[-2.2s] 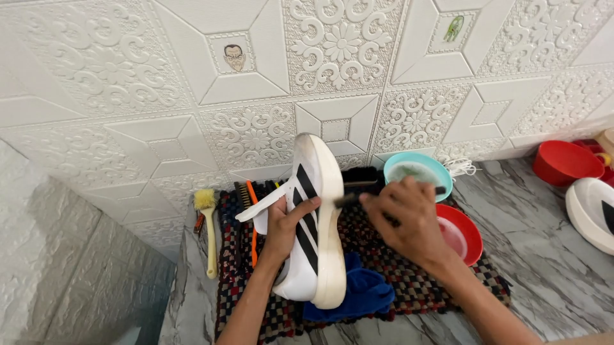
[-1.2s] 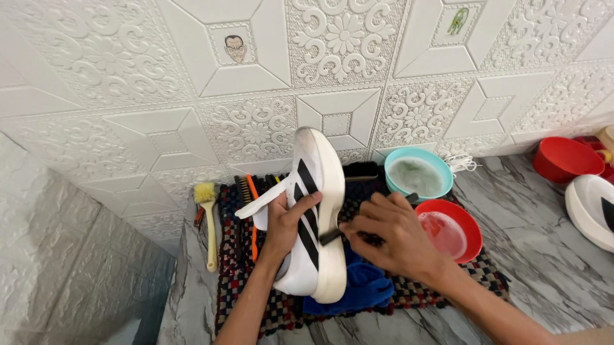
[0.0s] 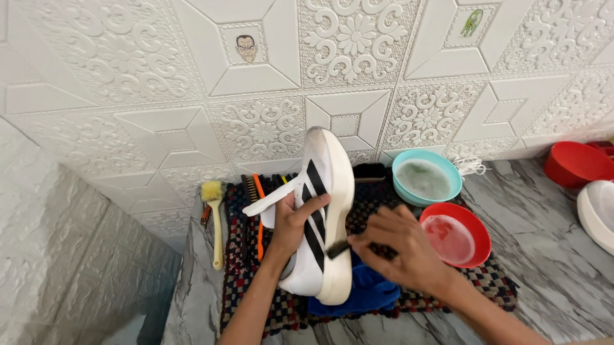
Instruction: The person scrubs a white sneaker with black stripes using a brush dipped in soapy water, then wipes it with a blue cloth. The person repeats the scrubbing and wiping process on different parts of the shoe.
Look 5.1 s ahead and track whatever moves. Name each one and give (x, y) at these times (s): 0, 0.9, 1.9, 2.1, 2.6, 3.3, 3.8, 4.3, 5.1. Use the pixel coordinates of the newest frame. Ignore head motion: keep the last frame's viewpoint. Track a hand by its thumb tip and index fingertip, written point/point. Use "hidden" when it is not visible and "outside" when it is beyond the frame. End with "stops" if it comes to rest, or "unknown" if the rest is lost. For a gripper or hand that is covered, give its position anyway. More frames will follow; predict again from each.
small black scrubbing brush: (369, 241) (455, 174) (405, 236) (367, 228) (368, 233) (359, 249) (387, 222) (391, 202) (377, 224)
left hand: (328, 198)/(327, 185) (328, 196)/(324, 181) (326, 196)/(321, 179) (325, 195)/(321, 182) (327, 198)/(323, 181) (325, 198)/(321, 181) (330, 203)/(325, 181) (323, 199)/(321, 181) (320, 196)/(317, 178)
right hand: (355, 246)/(353, 247) (457, 179)/(453, 170) (408, 255)/(395, 225) (366, 242)/(360, 215) (365, 249)/(361, 223) (360, 268)/(357, 244) (365, 231)/(368, 234) (370, 207)/(369, 213) (357, 226)/(365, 222)

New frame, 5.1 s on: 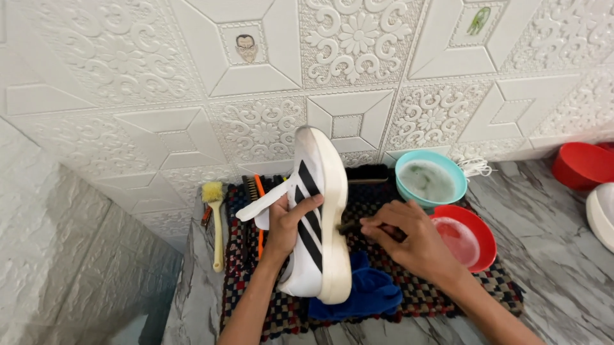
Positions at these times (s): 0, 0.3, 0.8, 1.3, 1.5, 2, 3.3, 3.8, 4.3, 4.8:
small black scrubbing brush: (379, 229) (445, 199) (464, 174) (480, 233) (474, 219) (385, 210) (373, 232) (375, 223) (369, 246) (392, 207)
left hand: (321, 200)/(318, 181) (325, 201)/(323, 189) (324, 201)/(322, 186) (323, 201)/(321, 184) (324, 201)/(321, 183) (317, 196)/(312, 178) (310, 198)/(306, 174) (312, 201)/(308, 172) (313, 201)/(311, 188) (312, 198)/(308, 173)
right hand: (359, 231)/(367, 226) (416, 198)/(417, 187) (466, 177)/(460, 168) (484, 243)/(481, 229) (481, 231)/(479, 217) (364, 220)/(365, 223) (356, 238)/(365, 247) (357, 231)/(374, 245) (355, 259)/(354, 254) (378, 211)/(364, 215)

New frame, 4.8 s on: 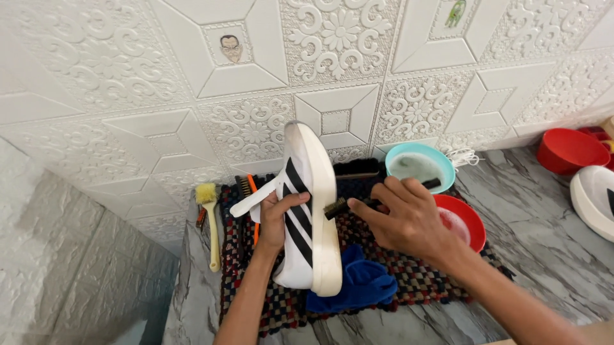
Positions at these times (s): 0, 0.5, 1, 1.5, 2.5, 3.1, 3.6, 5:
small black scrubbing brush: (381, 197) (396, 192) (388, 214) (366, 232) (368, 207) (362, 225) (365, 228) (363, 236)
left hand: (304, 194)/(299, 169) (303, 194)/(300, 173) (310, 198)/(307, 180) (299, 195)/(294, 172) stops
right hand: (367, 202)/(354, 207) (377, 197)/(364, 198) (361, 222)/(368, 224) (351, 231)/(359, 241) (356, 214)/(363, 218) (351, 228)/(354, 233) (353, 227)/(360, 234) (350, 238)/(357, 240)

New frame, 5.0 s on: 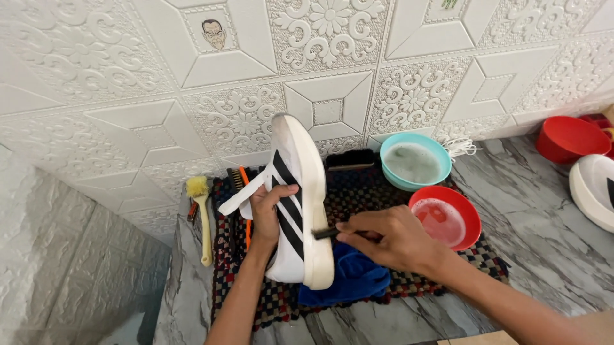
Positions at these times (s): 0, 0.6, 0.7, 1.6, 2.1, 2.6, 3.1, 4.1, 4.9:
small black scrubbing brush: (353, 231) (358, 244) (364, 245) (360, 248) (358, 242) (367, 204) (430, 162) (465, 209) (370, 207)
left hand: (290, 187)/(285, 167) (298, 192)/(297, 181) (301, 194)/(301, 175) (302, 197)/(298, 168) (306, 199)/(307, 180) (303, 196)/(301, 177) (303, 194)/(301, 176) (298, 194)/(296, 183) (301, 205)/(300, 174)
right hand: (339, 234)/(347, 235) (343, 258)/(355, 262) (344, 265)/(346, 257) (346, 265)/(348, 266) (342, 257)/(345, 251) (350, 218)/(351, 211) (424, 168)/(422, 159) (463, 220)/(460, 205) (344, 238)/(361, 224)

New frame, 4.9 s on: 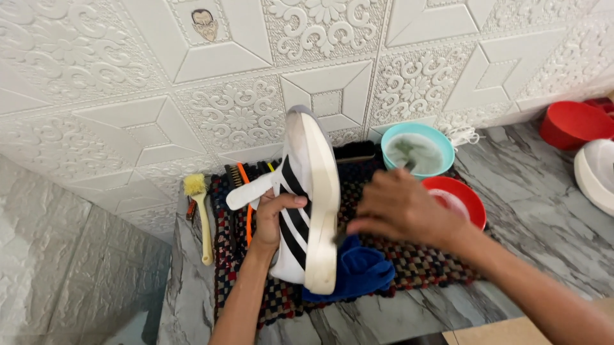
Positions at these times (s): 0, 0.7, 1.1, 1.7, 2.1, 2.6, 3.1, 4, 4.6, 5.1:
small black scrubbing brush: (374, 201) (358, 229) (360, 242) (359, 240) (374, 210) (357, 260) (368, 187) (451, 155) (437, 201) (353, 230)
left hand: (302, 200)/(301, 168) (298, 197)/(296, 163) (302, 199)/(306, 176) (300, 188)/(297, 161) (310, 191)/(308, 165) (313, 189)/(309, 162) (313, 188)/(309, 162) (311, 181)/(307, 164) (314, 181)/(311, 162) (320, 181)/(315, 160)
right hand: (348, 233)/(365, 218) (340, 236)/(358, 221) (331, 271)/(352, 250) (328, 269)/(356, 252) (337, 263)/(363, 245) (325, 288)/(347, 266) (339, 220)/(355, 204) (451, 161)/(451, 150) (457, 215)/(439, 196) (331, 254)/(348, 249)

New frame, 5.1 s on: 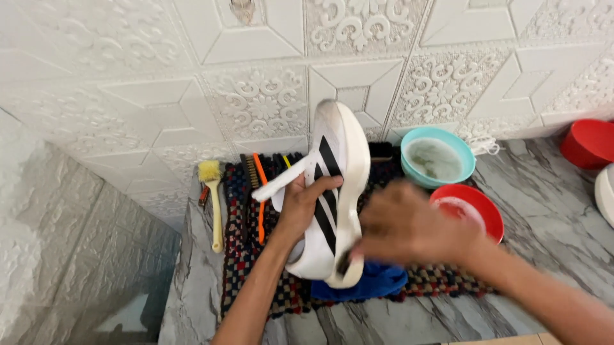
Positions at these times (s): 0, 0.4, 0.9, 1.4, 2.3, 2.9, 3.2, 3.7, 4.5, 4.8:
small black scrubbing brush: (374, 230) (371, 240) (378, 214) (369, 251) (372, 263) (380, 245) (384, 229) (407, 194) (384, 267) (393, 238)
left hand: (341, 179)/(337, 156) (343, 180)/(341, 162) (339, 182)/(337, 162) (343, 181)/(340, 160) (340, 184)/(338, 163) (338, 186)/(337, 160) (336, 180)/(333, 152) (327, 178)/(325, 157) (333, 181)/(331, 164) (334, 184)/(331, 161)
right hand: (351, 252)/(368, 249) (355, 259)/(353, 255) (346, 249)/(369, 237) (341, 272)/(361, 259) (355, 270)/(352, 275) (365, 223)/(374, 215) (365, 222)/(375, 216) (377, 215)/(393, 210) (355, 284)/(389, 285) (364, 255)/(383, 245)

